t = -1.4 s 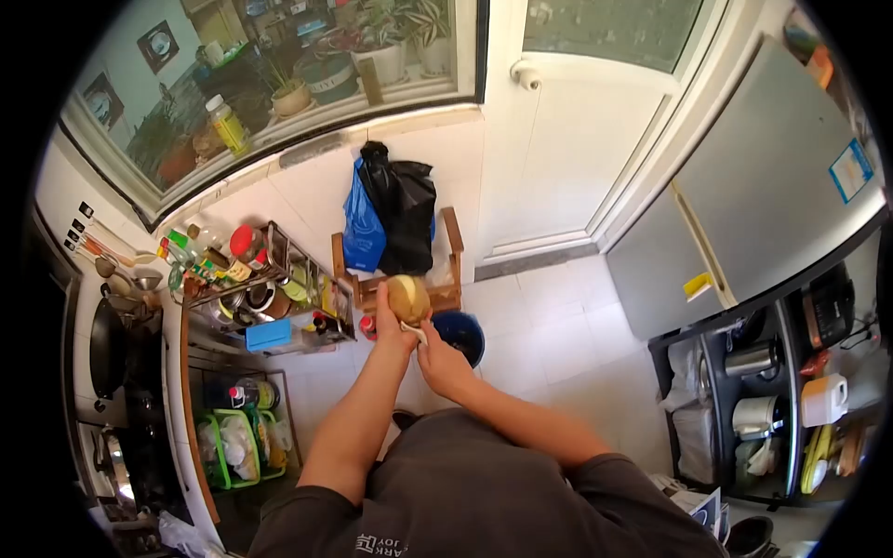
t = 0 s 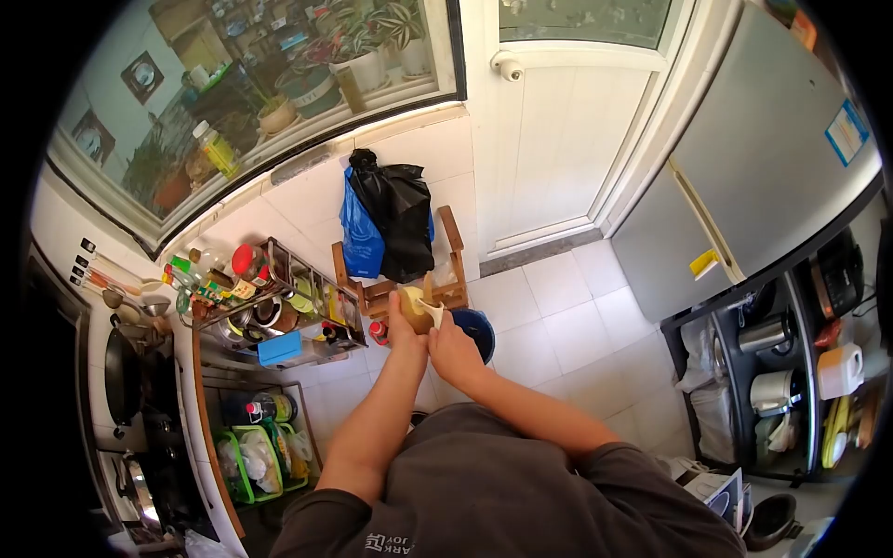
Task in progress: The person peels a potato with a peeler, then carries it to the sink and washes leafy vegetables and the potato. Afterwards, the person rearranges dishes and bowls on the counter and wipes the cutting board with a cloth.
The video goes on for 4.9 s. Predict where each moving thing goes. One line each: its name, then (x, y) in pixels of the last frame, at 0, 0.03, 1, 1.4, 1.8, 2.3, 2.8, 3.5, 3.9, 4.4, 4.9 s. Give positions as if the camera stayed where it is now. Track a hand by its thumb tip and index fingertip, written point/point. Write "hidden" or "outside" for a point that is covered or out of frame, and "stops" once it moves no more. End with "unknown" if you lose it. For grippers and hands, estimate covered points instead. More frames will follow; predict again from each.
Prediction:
potato: (414, 308) (414, 308) (397, 303) (416, 319) (415, 318) (409, 296) (401, 292) (422, 315) (419, 314) (406, 300) (408, 302)
cream vegetable peeler: (435, 315) (437, 316) (448, 329) (431, 294) (432, 303) (426, 328) (439, 324) (443, 296) (437, 305) (427, 335) (454, 317)
left hand: (393, 289)/(407, 293) (393, 290)/(407, 294) (368, 292)/(391, 290) (389, 304)/(415, 300) (401, 299)/(415, 299) (382, 284)/(403, 282) (375, 280)/(396, 281) (410, 305)/(428, 301) (410, 301)/(420, 299) (389, 285)/(406, 289) (384, 293)/(409, 289)
right hand: (433, 331)/(447, 318) (433, 332)/(447, 319) (453, 325)/(447, 336) (439, 301)/(437, 295) (438, 314)/(440, 308) (425, 351)/(434, 337) (446, 336)/(445, 333) (448, 303)/(447, 304) (440, 313)/(445, 314) (429, 353)/(437, 342) (459, 326)/(458, 326)

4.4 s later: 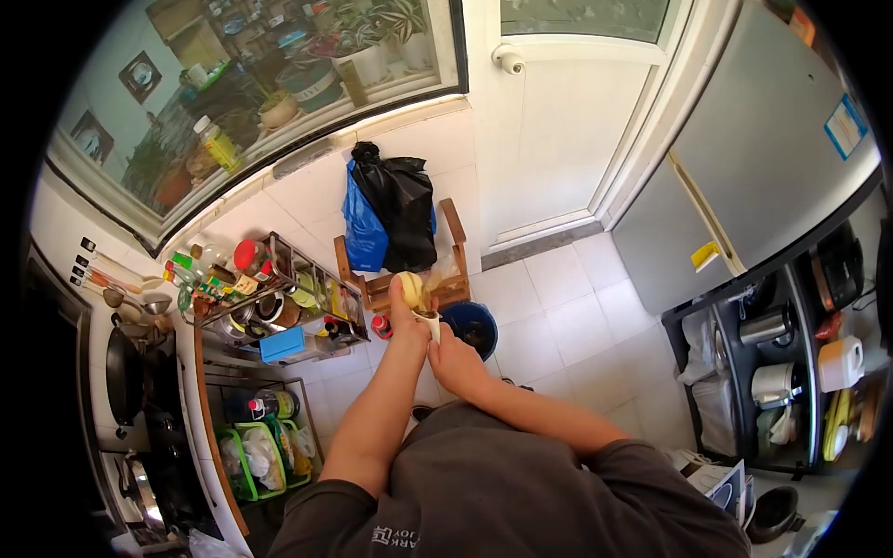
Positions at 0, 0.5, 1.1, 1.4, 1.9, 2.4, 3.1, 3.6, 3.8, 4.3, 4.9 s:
potato: (410, 292) (413, 294) (424, 312) (424, 309) (411, 292) (425, 301) (417, 288) (423, 301) (422, 308) (423, 303) (415, 296)
cream vegetable peeler: (433, 326) (459, 308) (443, 297) (442, 310) (443, 325) (450, 291) (438, 325) (449, 290) (446, 291) (445, 319) (461, 309)
left hand: (393, 277)/(410, 281) (389, 285)/(414, 281) (413, 292)/(425, 291) (406, 291)/(421, 292) (390, 277)/(415, 278) (415, 287)/(426, 281) (399, 274)/(415, 274) (405, 289)/(422, 282) (411, 290)/(421, 284) (409, 286)/(417, 289) (394, 283)/(415, 281)
right hand: (434, 344)/(443, 334) (464, 317)/(463, 317) (447, 304)/(449, 310) (440, 324)/(448, 321) (446, 340)/(451, 329) (452, 299)/(454, 300) (438, 341)/(446, 331) (453, 298)/(455, 295) (448, 299)/(451, 299) (444, 335)/(453, 328) (464, 321)/(469, 313)

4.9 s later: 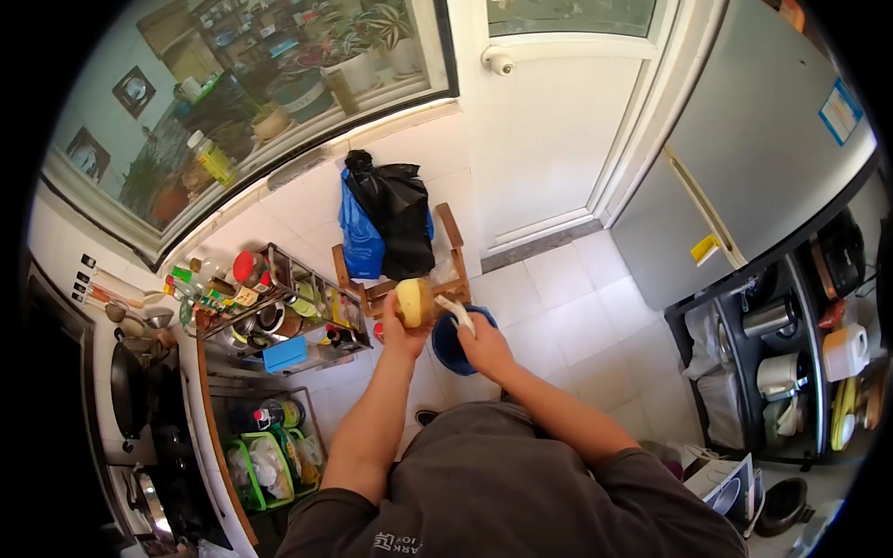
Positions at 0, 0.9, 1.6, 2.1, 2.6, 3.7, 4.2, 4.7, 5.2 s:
potato: (413, 303) (423, 306) (417, 299) (426, 314) (420, 301) (425, 318) (417, 298) (412, 304) (422, 317)
cream vegetable peeler: (459, 314) (442, 322) (458, 303) (444, 300) (438, 334) (441, 305) (438, 333) (455, 312) (441, 303)
left hand: (392, 291)/(413, 287) (408, 293)/(416, 300) (392, 291)/(412, 289) (413, 296)/(427, 295) (397, 288)/(418, 291) (413, 294)/(431, 293) (398, 291)/(421, 292) (387, 293)/(415, 290) (410, 297)/(430, 295)
right hand: (463, 326)/(468, 317) (439, 339)/(452, 334) (465, 319)/(468, 315) (447, 311)/(455, 307) (441, 353)/(453, 339) (442, 318)/(449, 312) (442, 359)/(451, 348) (460, 322)/(461, 326) (443, 311)/(447, 302)

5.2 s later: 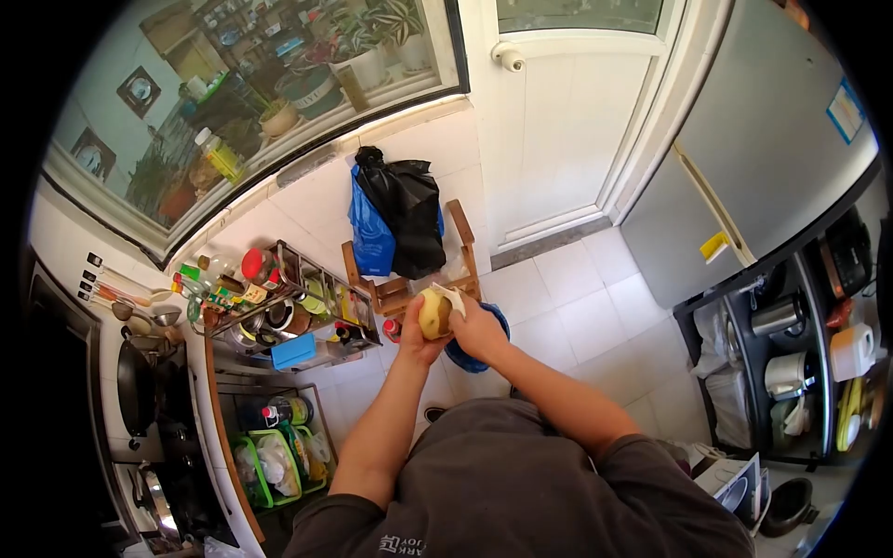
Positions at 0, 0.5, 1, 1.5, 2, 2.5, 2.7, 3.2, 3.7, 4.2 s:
potato: (434, 314) (429, 303) (418, 300) (426, 304) (424, 294) (421, 294) (420, 294) (419, 298) (417, 299) (420, 292)
cream vegetable peeler: (453, 300) (448, 332) (464, 310) (448, 304) (447, 324) (451, 306) (442, 310) (478, 327) (479, 325) (473, 329)
left hand: (422, 294)/(441, 291) (410, 292)/(428, 290) (397, 287)/(419, 283) (403, 290)/(423, 282) (402, 285)/(423, 276) (393, 284)/(417, 277) (393, 282)/(417, 275) (399, 279)/(410, 285) (393, 287)/(419, 288) (391, 283)/(419, 276)
right hand: (455, 307)/(459, 298) (448, 348)/(459, 341) (468, 323)/(471, 320) (448, 317)/(457, 314) (449, 346)/(460, 335) (453, 322)/(459, 309) (442, 331)/(450, 319) (480, 324)/(473, 333) (478, 316)/(470, 331) (476, 321)/(466, 337)

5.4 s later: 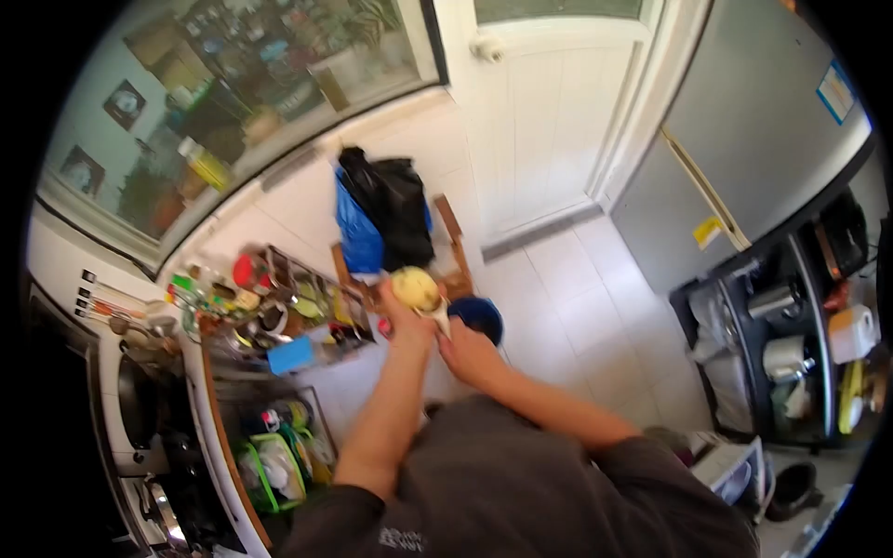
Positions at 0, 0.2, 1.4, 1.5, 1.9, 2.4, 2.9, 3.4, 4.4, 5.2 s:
potato: (414, 289) (397, 285) (418, 299) (416, 297) (430, 310) (420, 311) (412, 303) (428, 319) (423, 315) (415, 305)
cream vegetable peeler: (441, 318) (443, 320) (444, 336) (450, 330) (450, 295) (443, 305) (464, 302) (454, 315) (442, 316) (440, 304)
left hand: (379, 264)/(404, 258) (370, 278)/(397, 272) (393, 279)/(415, 281) (388, 279)/(410, 280) (409, 300)/(425, 293) (401, 299)/(420, 294) (394, 293)/(411, 289) (405, 304)/(434, 299) (402, 295)/(421, 293) (391, 292)/(415, 284)
right hand: (434, 324)/(446, 317) (445, 314)/(438, 332) (446, 341)/(457, 344) (454, 340)/(464, 346) (440, 305)/(449, 313) (448, 314)/(456, 319) (463, 320)/(469, 330) (445, 306)/(442, 322) (443, 327)/(455, 330) (443, 314)/(449, 316)

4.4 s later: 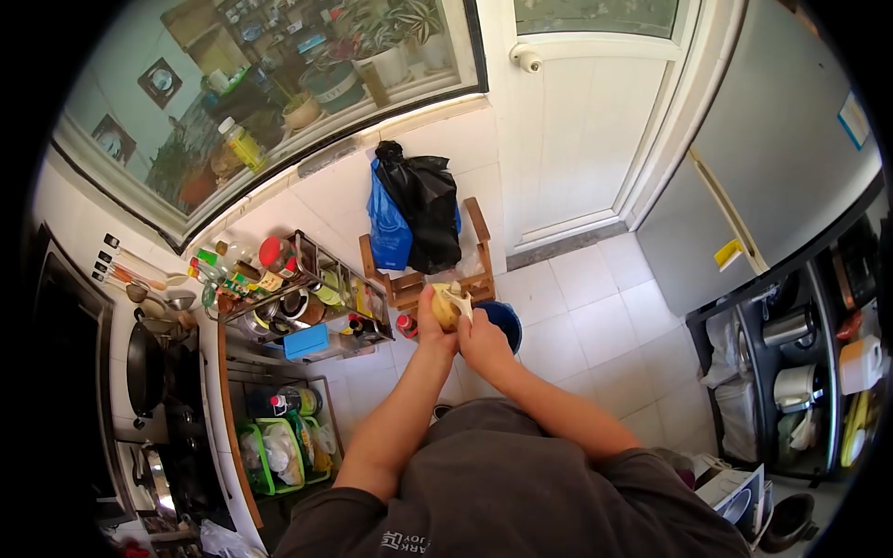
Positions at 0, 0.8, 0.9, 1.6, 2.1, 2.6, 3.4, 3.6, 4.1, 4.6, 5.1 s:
potato: (444, 306) (436, 294) (433, 291) (439, 296) (438, 293) (431, 285) (438, 297) (429, 291) (438, 290) (432, 288) (427, 293)
cream vegetable peeler: (463, 307) (461, 295) (459, 304) (459, 286) (456, 302) (473, 300) (456, 301) (457, 319) (457, 303) (452, 316) (462, 303)
left hand: (424, 284)/(443, 284) (414, 279)/(438, 273) (409, 278)/(430, 271) (415, 279)/(440, 275) (416, 275)/(440, 273) (405, 269)/(433, 271) (421, 277)/(440, 275) (406, 272)/(430, 276) (416, 270)/(443, 274) (407, 270)/(433, 273) (406, 278)/(428, 275)
right hand: (463, 318)/(474, 322) (464, 304)/(470, 308) (461, 314)/(468, 319) (461, 293)/(469, 295) (457, 318)/(470, 320) (476, 313)/(487, 318) (456, 318)/(471, 316) (459, 337)/(474, 334) (459, 325)/(471, 312) (456, 339)/(468, 335) (465, 315)/(467, 315)

